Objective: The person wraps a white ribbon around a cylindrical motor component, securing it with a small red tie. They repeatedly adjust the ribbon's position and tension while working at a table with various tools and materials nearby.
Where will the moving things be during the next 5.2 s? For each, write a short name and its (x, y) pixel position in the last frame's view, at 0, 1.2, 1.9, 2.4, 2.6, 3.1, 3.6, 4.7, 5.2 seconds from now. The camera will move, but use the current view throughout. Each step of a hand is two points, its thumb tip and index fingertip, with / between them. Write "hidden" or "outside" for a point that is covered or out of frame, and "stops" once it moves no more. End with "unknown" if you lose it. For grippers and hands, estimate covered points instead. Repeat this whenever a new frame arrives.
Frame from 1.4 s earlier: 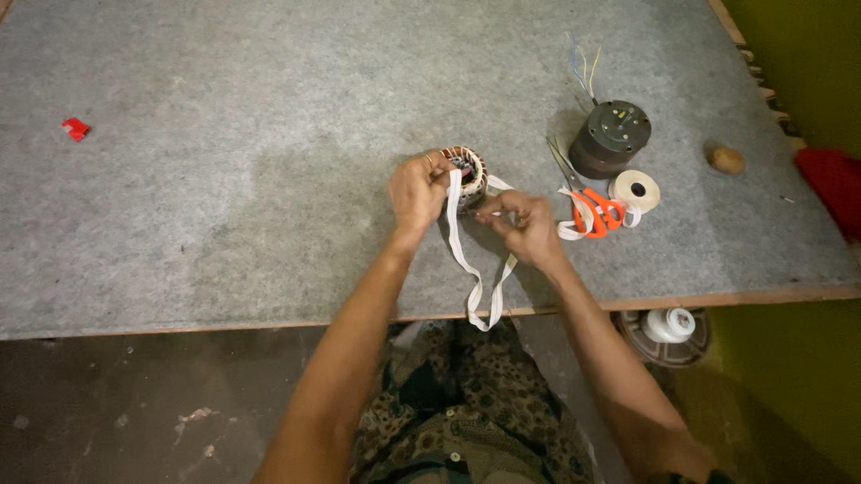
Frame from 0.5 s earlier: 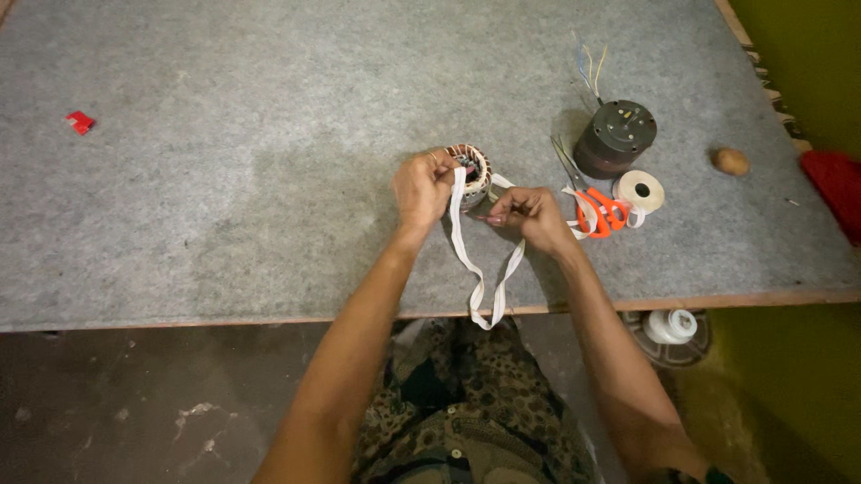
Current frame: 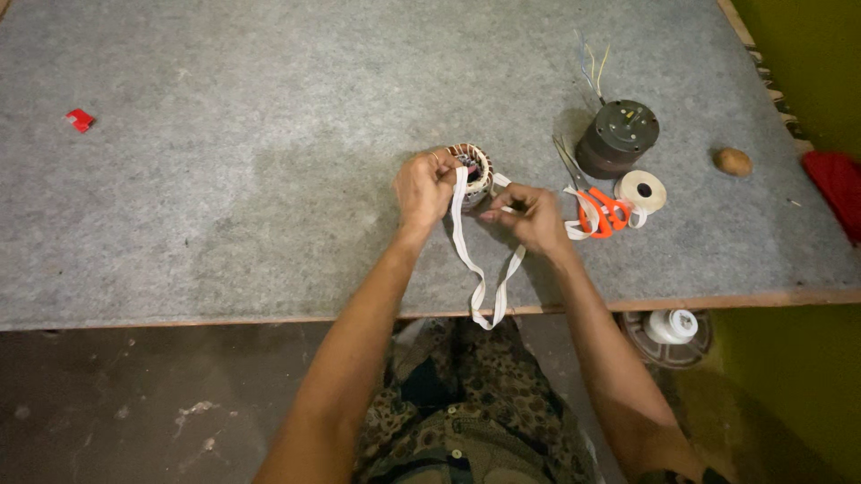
right hand: (491, 217)/(496, 212) (465, 205)/(476, 212) (474, 207)/(479, 204) (461, 203)/(479, 200) (464, 212)/(480, 201) (473, 211)/(480, 213) (471, 204)/(480, 212) (469, 208)/(473, 200) (468, 206)/(472, 196)

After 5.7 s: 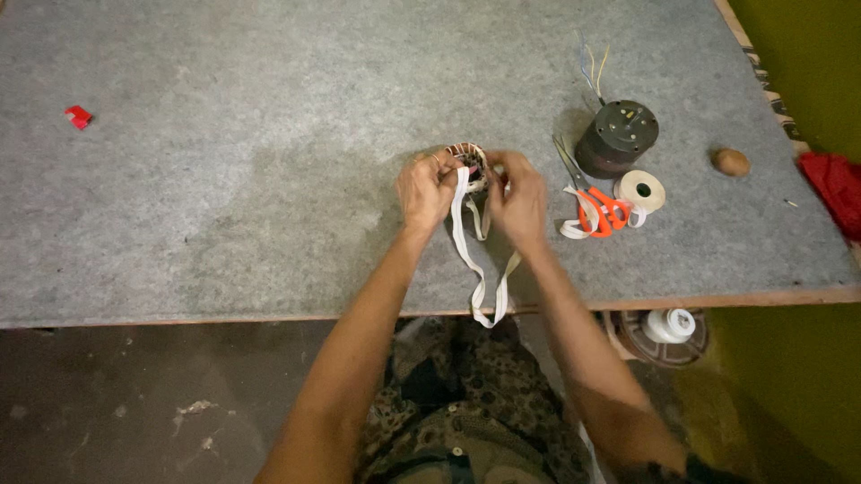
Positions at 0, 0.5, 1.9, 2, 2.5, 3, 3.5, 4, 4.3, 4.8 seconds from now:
white cloth ribbon: (478, 273) (477, 273) (478, 273) (477, 272) (478, 271) (471, 218) (476, 231) (519, 141) (463, 203) (502, 152)
right hand: (487, 174)/(487, 163) (479, 177)/(463, 174) (469, 169)/(471, 156) (471, 168)/(471, 155) (482, 124)/(492, 118) (667, 44)/(672, 40) (478, 179)/(477, 168) (648, 43)/(661, 48) (483, 171)/(476, 154) (542, 106)/(549, 103)

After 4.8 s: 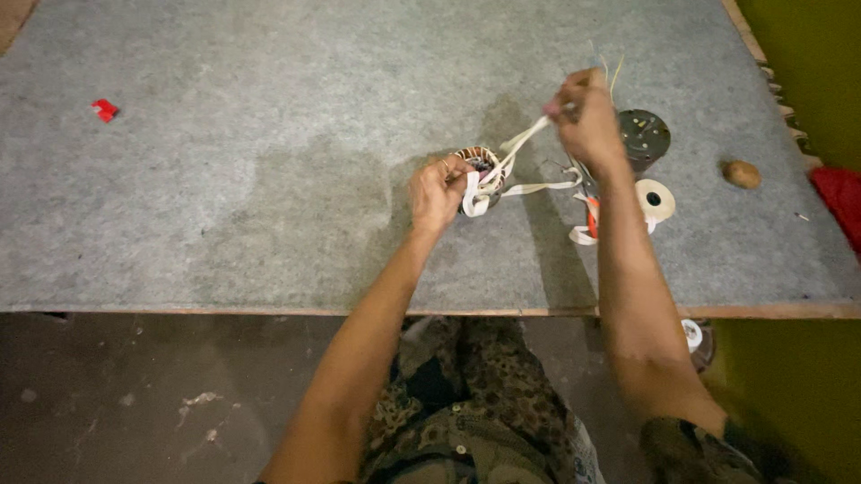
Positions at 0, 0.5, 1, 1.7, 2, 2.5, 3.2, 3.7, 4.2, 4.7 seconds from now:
white cloth ribbon: (511, 155) (520, 165) (526, 173) (522, 179) (520, 176) (522, 176) (521, 178) (522, 176) (530, 177) (532, 175)
right hand: (553, 110)/(560, 107) (583, 128)/(593, 115) (476, 212)/(479, 199) (485, 206)/(500, 210) (472, 225)/(498, 196) (491, 219)/(478, 202) (491, 210)/(500, 214) (484, 216)/(501, 213) (499, 217)/(478, 201) (493, 217)/(485, 203)

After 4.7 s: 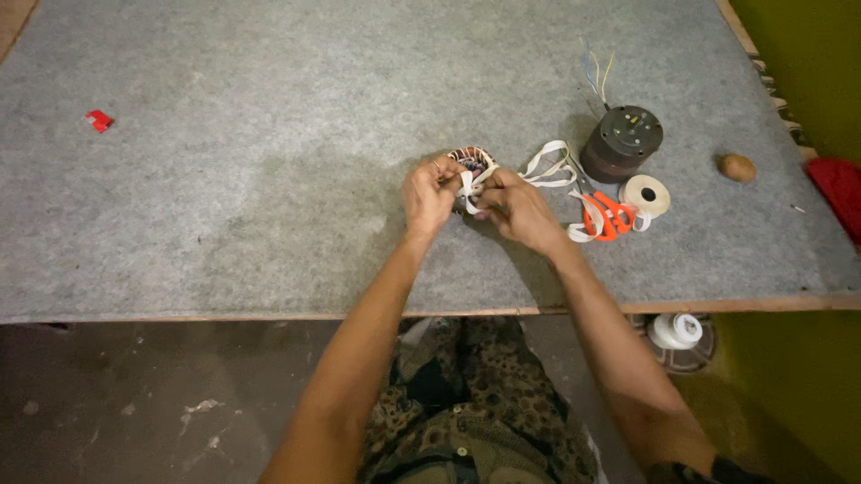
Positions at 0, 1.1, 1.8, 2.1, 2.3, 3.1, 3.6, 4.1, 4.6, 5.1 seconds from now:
white cloth ribbon: (525, 176) (516, 179) (518, 176) (518, 177) (519, 175) (518, 174) (516, 175) (515, 178) (516, 176) (491, 172)
right hand: (487, 219)/(479, 205) (472, 221)/(479, 220) (478, 202)/(477, 201) (466, 206)/(466, 201) (465, 206)/(460, 202) (454, 205)/(448, 201) (451, 208)/(450, 203) (462, 206)/(470, 204) (454, 225)/(472, 222) (508, 180)/(493, 167)

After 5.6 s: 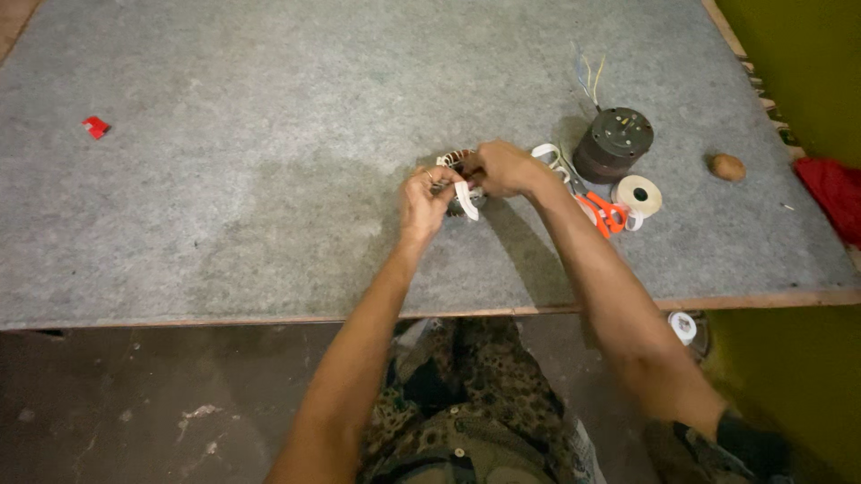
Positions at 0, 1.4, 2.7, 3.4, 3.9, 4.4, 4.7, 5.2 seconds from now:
white cloth ribbon: (465, 199) (468, 164) (454, 135) (470, 144) (471, 150) (456, 147) stops
left hand: (454, 186)/(456, 179) (463, 204)/(466, 185) (455, 149)/(447, 152) (456, 138)/(453, 137) (467, 171)/(475, 158) (456, 155)/(458, 142) (453, 156)/(454, 144) (464, 136)/(456, 137)
right hand: (476, 185)/(466, 178) (474, 113)/(486, 115) (478, 120)/(486, 107) (471, 134)/(462, 142) (474, 126)/(460, 131) (473, 144)/(471, 134) (464, 175)/(461, 155) (451, 174)/(460, 174)

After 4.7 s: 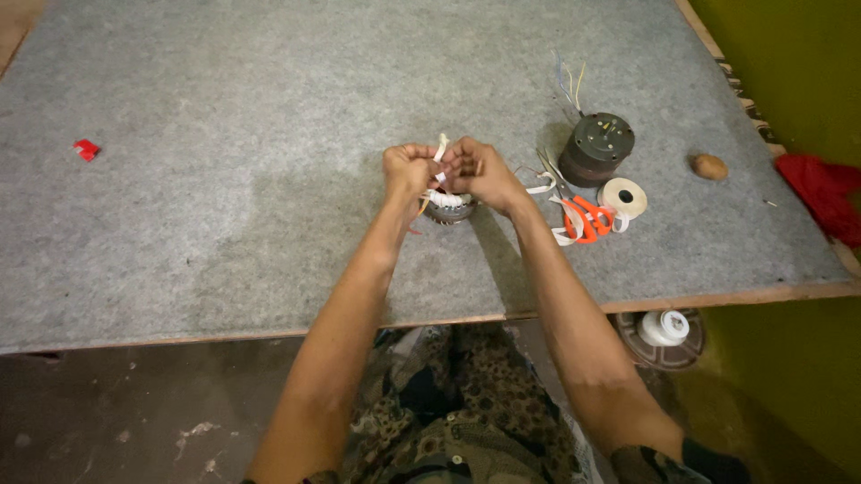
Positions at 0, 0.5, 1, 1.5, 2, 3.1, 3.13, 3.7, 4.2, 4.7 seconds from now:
white cloth ribbon: (440, 156) (440, 161) (440, 145) (453, 164) (458, 167) (464, 169) (463, 168) (455, 173) (452, 165) (455, 161)
left hand: (439, 164)/(440, 153) (449, 145)/(440, 145) (426, 135)/(427, 137) (473, 213)/(446, 175) (456, 204)/(448, 184) (447, 200)/(444, 182) (445, 200)/(442, 181) (449, 208)/(441, 189) (457, 178)/(446, 172) (458, 173)/(446, 176)
right hand: (451, 182)/(446, 162) (438, 181)/(446, 181) (437, 159)/(445, 168) (444, 142)/(449, 156) (452, 133)/(455, 151) (463, 132)/(463, 149) (463, 134)/(463, 151) (454, 138)/(459, 158) stops

